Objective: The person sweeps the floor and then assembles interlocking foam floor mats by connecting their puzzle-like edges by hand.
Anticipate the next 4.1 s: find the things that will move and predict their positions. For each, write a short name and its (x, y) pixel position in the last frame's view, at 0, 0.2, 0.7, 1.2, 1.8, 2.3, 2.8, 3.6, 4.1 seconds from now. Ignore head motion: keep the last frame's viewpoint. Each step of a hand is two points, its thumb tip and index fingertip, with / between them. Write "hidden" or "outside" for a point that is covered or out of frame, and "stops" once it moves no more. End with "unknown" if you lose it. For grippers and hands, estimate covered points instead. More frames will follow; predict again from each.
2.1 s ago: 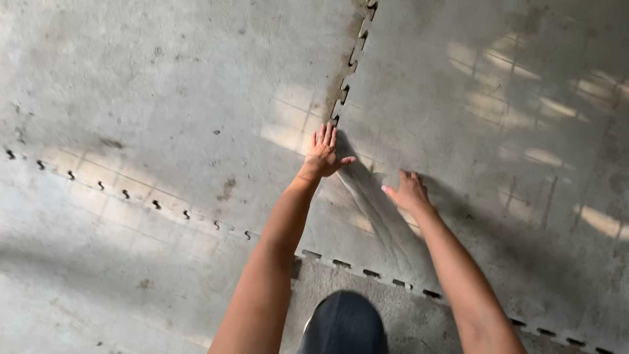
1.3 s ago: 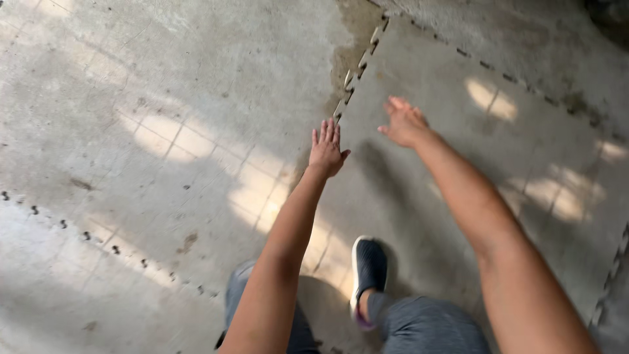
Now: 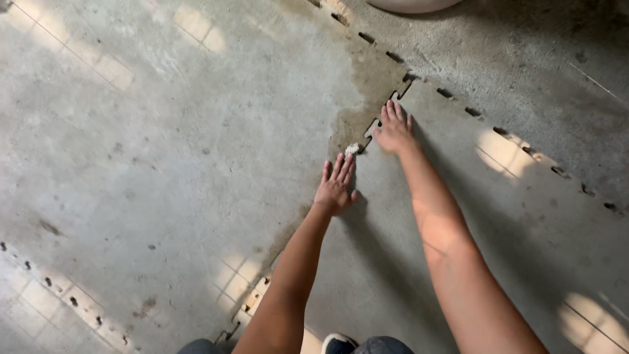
left hand: (355, 191)/(349, 160) (352, 188)/(350, 162) (329, 272)/(315, 227) (287, 316)/(281, 272) (262, 345)/(254, 306) outside/(233, 321) (272, 338)/(254, 294) outside unknown
right hand: (375, 125)/(385, 103) (374, 136)/(379, 116) (333, 232)/(337, 207) (300, 281)/(314, 258) (271, 328)/(286, 302) (280, 322)/(295, 299) (322, 351)/(340, 325) outside unknown

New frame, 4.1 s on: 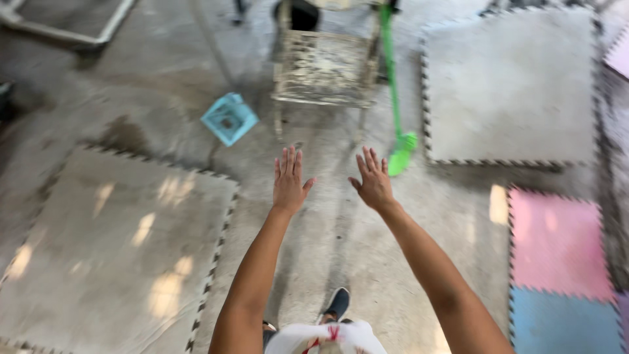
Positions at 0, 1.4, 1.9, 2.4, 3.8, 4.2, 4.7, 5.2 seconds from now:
large grey interlocking foam mat: (509, 87) (511, 111) (536, 94) outside outside outside outside outside
left hand: (316, 177)/(298, 150) (454, 152)/(455, 138) (478, 151)/(487, 136) (511, 66)/(529, 61) (601, 25)/(616, 24) outside outside outside
right hand: (348, 178)/(358, 155) (485, 167)/(489, 178) (484, 151)/(479, 153) (601, 81)/(619, 56) outside outside outside outside

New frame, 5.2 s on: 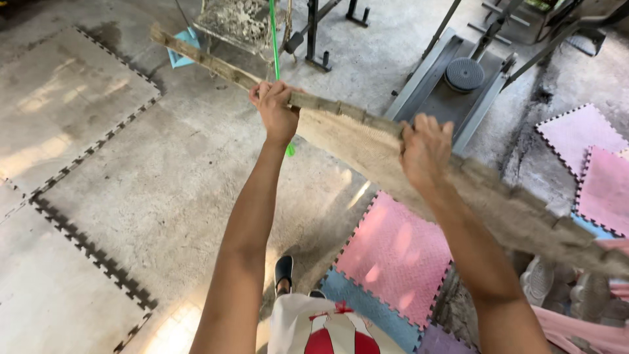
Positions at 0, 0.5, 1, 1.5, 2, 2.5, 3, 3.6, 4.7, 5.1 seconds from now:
large grey interlocking foam mat: (378, 152) (395, 180) (241, 171) (43, 156) (101, 166) (154, 189) (157, 200) (157, 193) (155, 194) (153, 197)
left hand: (299, 99)/(301, 98) (311, 153)/(307, 146) (109, 183)/(103, 175) outside (101, 234)/(92, 226) (162, 262)/(146, 260) (139, 290)/(120, 305) (131, 269)/(126, 281) (135, 269)/(130, 279) (135, 276)/(121, 281)
right hand: (403, 136)/(403, 129) (416, 166)/(414, 155) (232, 149)/(231, 142) (24, 115)/(15, 115) (156, 177)/(137, 173) (216, 217)/(200, 215) (181, 238)/(173, 226) (179, 230)/(179, 216) (169, 242)/(167, 226) (170, 247)/(167, 231)

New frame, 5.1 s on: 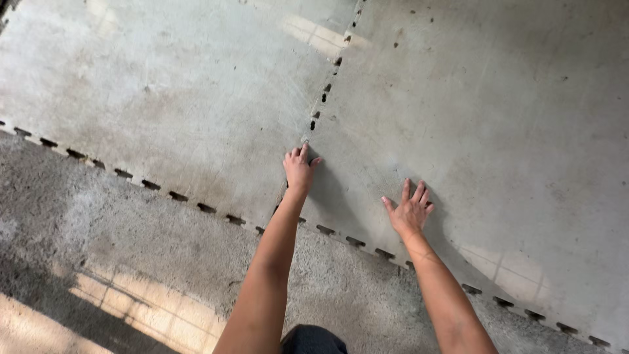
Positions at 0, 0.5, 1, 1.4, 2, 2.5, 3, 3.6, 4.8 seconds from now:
large grey interlocking foam mat: (477, 133) (480, 133) (482, 139) (496, 141) (485, 164) (477, 162) (490, 163) (473, 159) (480, 176)
left hand: (320, 159)/(306, 143) (321, 150)/(312, 137) (314, 146)/(309, 133) (332, 163)/(307, 133) (304, 172)/(288, 144) (319, 171)/(290, 144) (336, 165)/(299, 142) (320, 163)/(303, 142) (315, 168)/(314, 145)
right hand: (383, 200)/(409, 181) (371, 197)/(396, 176) (369, 211)/(394, 182) (375, 253)/(381, 204) (364, 239)/(370, 206) (383, 226)/(387, 199) (417, 226)/(432, 203) (367, 212)/(384, 185) (325, 249)/(321, 206)

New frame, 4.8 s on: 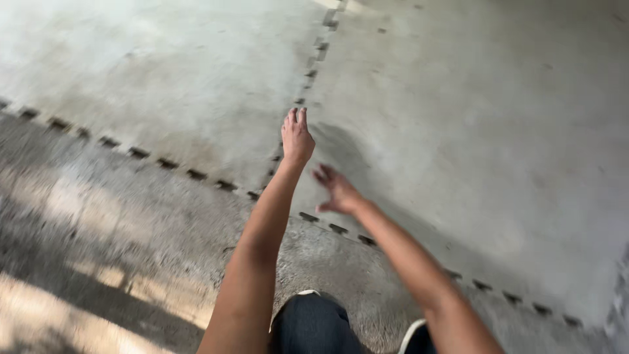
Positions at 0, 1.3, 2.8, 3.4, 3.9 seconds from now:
large grey interlocking foam mat: (467, 133) (462, 117) (480, 110) (466, 104) (459, 109)
left hand: (305, 133)/(303, 110) (493, 296)/(540, 272) (405, 149)/(429, 117) (316, 104)/(304, 84) (309, 101)/(301, 98)
right hand: (318, 212)/(313, 170) (581, 280)/(584, 293) (483, 165)/(507, 148) (343, 157)/(355, 134) (330, 144)/(345, 125)

